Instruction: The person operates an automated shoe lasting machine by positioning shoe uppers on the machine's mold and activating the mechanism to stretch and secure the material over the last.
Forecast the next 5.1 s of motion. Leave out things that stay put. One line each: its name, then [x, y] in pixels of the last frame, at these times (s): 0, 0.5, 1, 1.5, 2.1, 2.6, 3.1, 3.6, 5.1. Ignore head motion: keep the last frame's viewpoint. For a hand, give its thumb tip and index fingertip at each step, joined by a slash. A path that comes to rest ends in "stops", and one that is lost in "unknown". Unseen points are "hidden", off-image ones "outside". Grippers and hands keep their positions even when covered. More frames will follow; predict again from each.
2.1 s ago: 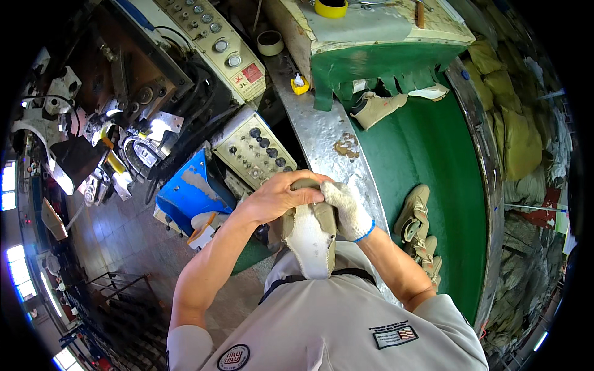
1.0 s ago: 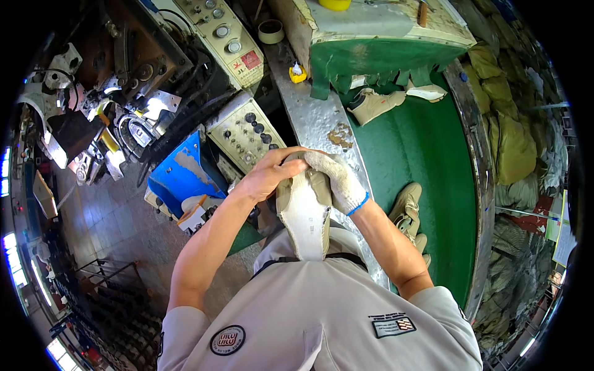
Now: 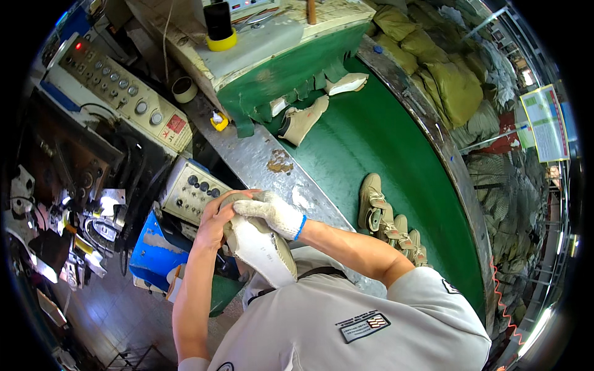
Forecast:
beige shoe on a last: [260, 246] [257, 244] [265, 238] [260, 230] [258, 227] [264, 228] [267, 232] [266, 232] [257, 227]
left hand: [237, 208]/[250, 198] [237, 206]/[252, 195] [242, 201]/[257, 195] [220, 193]/[244, 186] [214, 190]/[209, 178] [208, 188]/[208, 182] [215, 182]/[208, 189] [220, 184]/[222, 181] [233, 173]/[241, 163]
right hand: [239, 205]/[234, 208] [240, 201]/[238, 203] [257, 217]/[245, 208] [253, 237]/[243, 211] [237, 221]/[232, 205] [240, 213]/[230, 208] [249, 214]/[233, 209] [259, 214]/[238, 204] [260, 199]/[244, 180]

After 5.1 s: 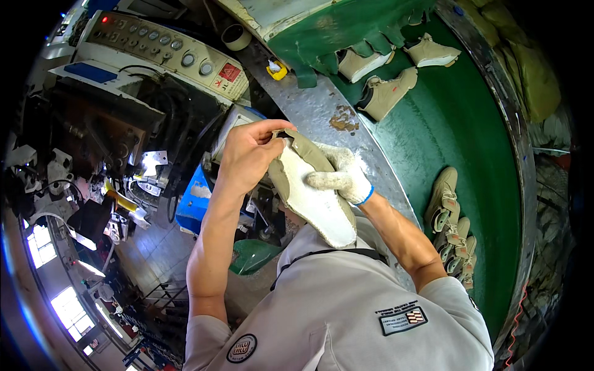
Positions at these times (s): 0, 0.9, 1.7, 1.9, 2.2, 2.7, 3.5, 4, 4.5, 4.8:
beige shoe on a last: [311, 188] [335, 140] [322, 146] stops
beige shoe on a last: [387, 95] [387, 95] [396, 79] [373, 72] [211, 170] [147, 237] [138, 246] [160, 238] [152, 221] [153, 218]
left hand: [282, 144]/[293, 131] [259, 187]/[261, 182] [279, 205]/[283, 208] [286, 190]/[284, 178] [231, 172]/[237, 158] [152, 233]/[165, 210] [137, 232]/[149, 222] [165, 220]/[165, 215] [158, 213]/[153, 207] [159, 212]/[159, 205]
right hand: [309, 181]/[296, 150] [331, 131]/[358, 121] [386, 98]/[405, 90] [375, 108]/[403, 85] [298, 154]/[288, 123] [233, 192]/[203, 170] [219, 214]/[185, 189] [189, 210]/[192, 198] [169, 195]/[169, 180] [170, 193]/[169, 182]

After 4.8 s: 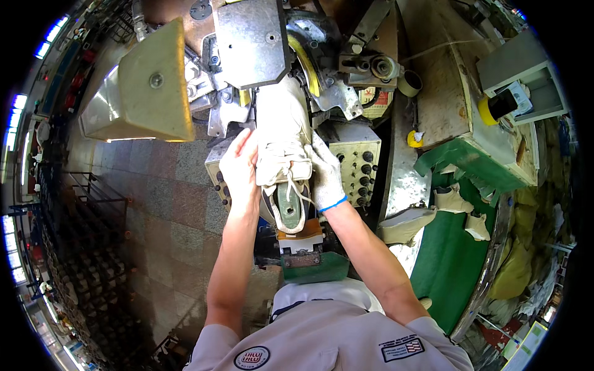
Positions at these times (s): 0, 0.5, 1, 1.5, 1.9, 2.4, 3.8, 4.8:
beige shoe on a last: [284, 151] [287, 152] [286, 152] [290, 161] stops
beige shoe on a last: [259, 202] [259, 202] [259, 202] [259, 202] [278, 209] [278, 210] [427, 265] [434, 266]
beige shoe on a last: [451, 200] [451, 200] [451, 200] [451, 200] [451, 200] [451, 200] [451, 200] [443, 238]
left hand: [258, 140]/[254, 131] [280, 162]/[285, 153] [283, 165]/[284, 155] [266, 156]/[285, 157] [285, 228]/[277, 226] [292, 228]/[282, 224] [385, 246]/[385, 237] [396, 269]/[392, 263]
right hand: [309, 144]/[305, 129] [309, 147]/[303, 142] [310, 144]/[303, 149] [315, 143]/[307, 141] [388, 204]/[386, 190] [387, 208]/[385, 195] [438, 238]/[436, 246] [450, 246]/[440, 231]

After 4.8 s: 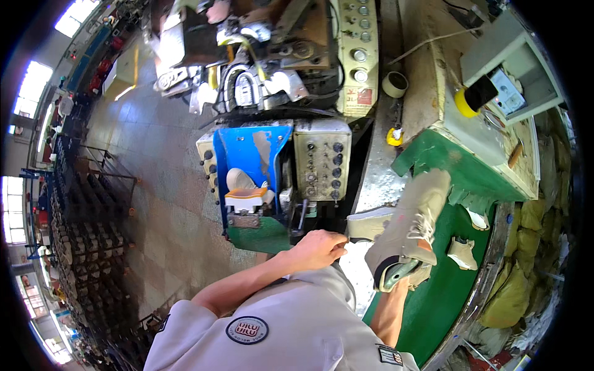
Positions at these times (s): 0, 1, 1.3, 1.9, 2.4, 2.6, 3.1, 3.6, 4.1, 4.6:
beige shoe on a last: [408, 230] [281, 173] [276, 166] [272, 164] [262, 128] [263, 138] [257, 130] [255, 108] [247, 103] [244, 105]
left hand: [347, 252]/[345, 247] [253, 151]/[256, 148] [252, 146]/[252, 149] [248, 146]/[248, 149] [239, 137]/[244, 136] [236, 141]/[241, 137] [235, 130]/[240, 128] [238, 112]/[234, 101] [238, 113]/[258, 115] [237, 116]/[256, 120]
right hand: [416, 240]/[407, 223] [304, 175]/[294, 168] [300, 172]/[298, 162] [296, 169]/[294, 160] [290, 153]/[288, 142] [290, 153]/[287, 143] [284, 146]/[282, 136] [279, 109]/[280, 104] [274, 104]/[273, 104] [275, 106]/[270, 107]

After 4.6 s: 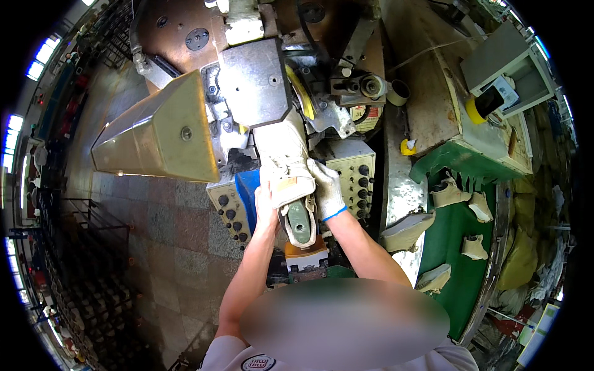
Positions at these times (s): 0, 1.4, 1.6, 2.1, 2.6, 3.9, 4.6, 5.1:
beige shoe on a last: hidden [274, 229] [263, 253] [342, 285] [474, 276] [481, 271] [470, 266] [413, 197]
left hand: [262, 176]/[283, 177] [287, 234]/[274, 230] [275, 254]/[257, 244] [356, 297]/[318, 265] [509, 172]/[487, 191] [496, 217]/[490, 231] [476, 241]/[468, 239] [419, 192]/[409, 187]
right hand: [311, 162]/[300, 161] [386, 218]/[376, 206] [385, 224]/[376, 209] [340, 307]/[357, 248] [461, 275]/[437, 246] [464, 278]/[457, 262] [449, 272]/[447, 264] [454, 272]/[450, 272]

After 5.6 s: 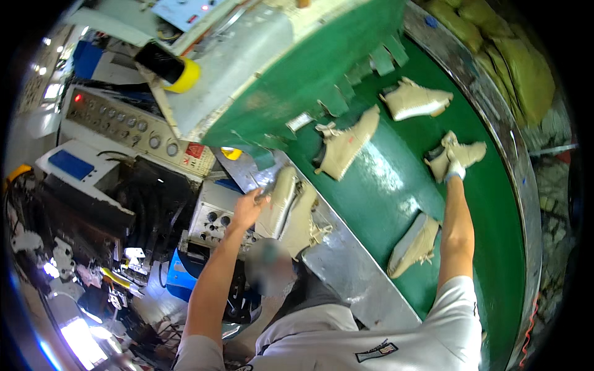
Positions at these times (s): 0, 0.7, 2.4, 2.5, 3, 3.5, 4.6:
beige shoe on a last: [218, 326] [218, 326] [218, 326] [218, 326] [218, 326] [226, 319] [148, 349]
beige shoe on a last: [455, 156] [224, 288] [147, 293] [147, 294] [150, 301] stops
left hand: [267, 200]/[260, 191] [187, 259]/[199, 244] [162, 285]/[163, 277] [158, 286]/[164, 278] [221, 304]/[222, 297] [246, 321]/[233, 312] [167, 340]/[176, 324]
right hand: [450, 150]/[451, 156] [252, 276]/[236, 263] [154, 269]/[157, 268] [153, 267]/[156, 268] [193, 263]/[192, 255] [222, 274]/[227, 259] [175, 282]/[176, 276]

